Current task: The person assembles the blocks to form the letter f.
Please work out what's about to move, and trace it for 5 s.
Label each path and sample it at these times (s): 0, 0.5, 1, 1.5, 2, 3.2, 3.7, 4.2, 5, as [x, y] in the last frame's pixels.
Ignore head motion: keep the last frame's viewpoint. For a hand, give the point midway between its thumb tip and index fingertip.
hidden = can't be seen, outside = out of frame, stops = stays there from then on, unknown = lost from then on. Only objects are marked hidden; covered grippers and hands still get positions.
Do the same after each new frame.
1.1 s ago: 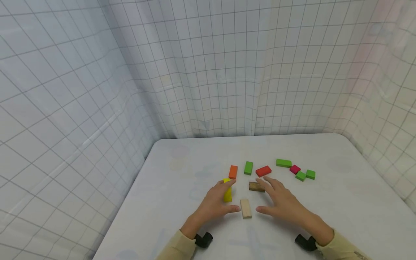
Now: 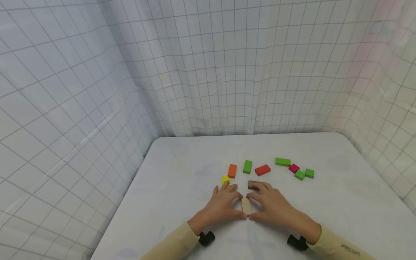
long yellow block: [226, 181] [226, 181] [226, 181] [227, 188] [228, 188] [234, 184] [239, 188] [241, 186] [246, 186]
left hand: [237, 207] [240, 206] [228, 189] [223, 188] [222, 189] [229, 184] [234, 188] [236, 188] [241, 186]

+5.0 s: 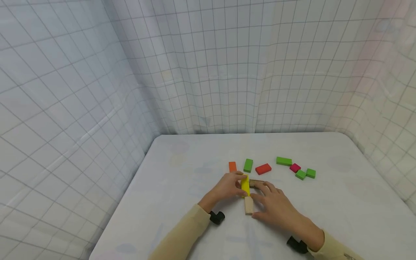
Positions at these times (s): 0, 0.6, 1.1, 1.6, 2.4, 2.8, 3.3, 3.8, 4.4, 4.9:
brown wooden block: [255, 183] [255, 183] [255, 183] [255, 183] [259, 184] [258, 185] [259, 186] [260, 182] [257, 175] [251, 171]
left hand: [241, 185] [243, 186] [243, 186] [241, 187] [244, 198] [244, 198] unknown
right hand: [244, 207] [245, 209] [245, 209] [249, 200] [252, 185] [252, 187] [253, 187] [254, 183] [252, 176] [246, 172]

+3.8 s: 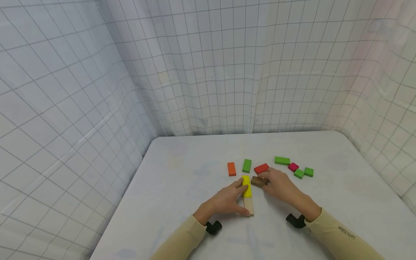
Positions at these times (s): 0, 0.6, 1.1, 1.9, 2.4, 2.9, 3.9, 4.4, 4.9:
brown wooden block: [259, 182] [256, 175] [250, 171] [245, 169] stops
right hand: [254, 183] [251, 176] [245, 173] [236, 171] stops

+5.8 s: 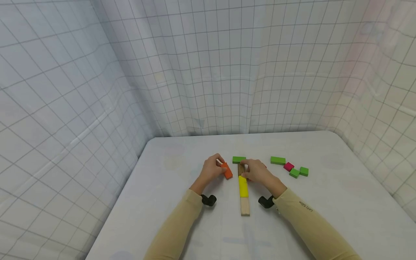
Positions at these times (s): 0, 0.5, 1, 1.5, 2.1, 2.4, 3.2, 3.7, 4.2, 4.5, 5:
left hand: [219, 166] [219, 164] [220, 164] [222, 165] [224, 166] [223, 165] [230, 174] [237, 182] unknown
right hand: [233, 170] [233, 170] [233, 170] [233, 170] [233, 170] [233, 169] [239, 157] [237, 158] [236, 160] [236, 159] [240, 157]

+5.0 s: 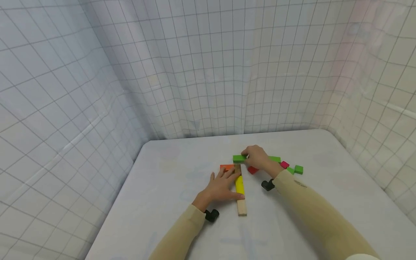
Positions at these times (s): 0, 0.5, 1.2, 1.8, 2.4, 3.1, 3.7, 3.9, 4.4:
green rectangular block: [239, 159] [244, 160] [248, 166] stops
right hand: [237, 158] [242, 158] [245, 164] [244, 168] [243, 167] [242, 164] [248, 165] [249, 166] [250, 171]

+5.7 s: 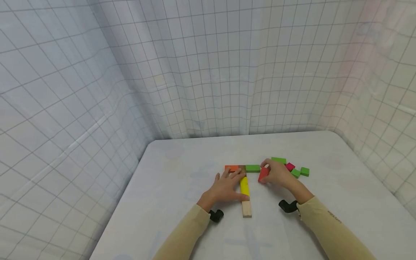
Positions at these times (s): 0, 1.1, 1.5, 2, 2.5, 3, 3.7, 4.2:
red rectangular block: [264, 175] [260, 163] [256, 158] [253, 155] [248, 156] [245, 158] stops
right hand: [254, 174] [251, 160] [248, 155] [245, 152] [240, 154] [238, 155] stops

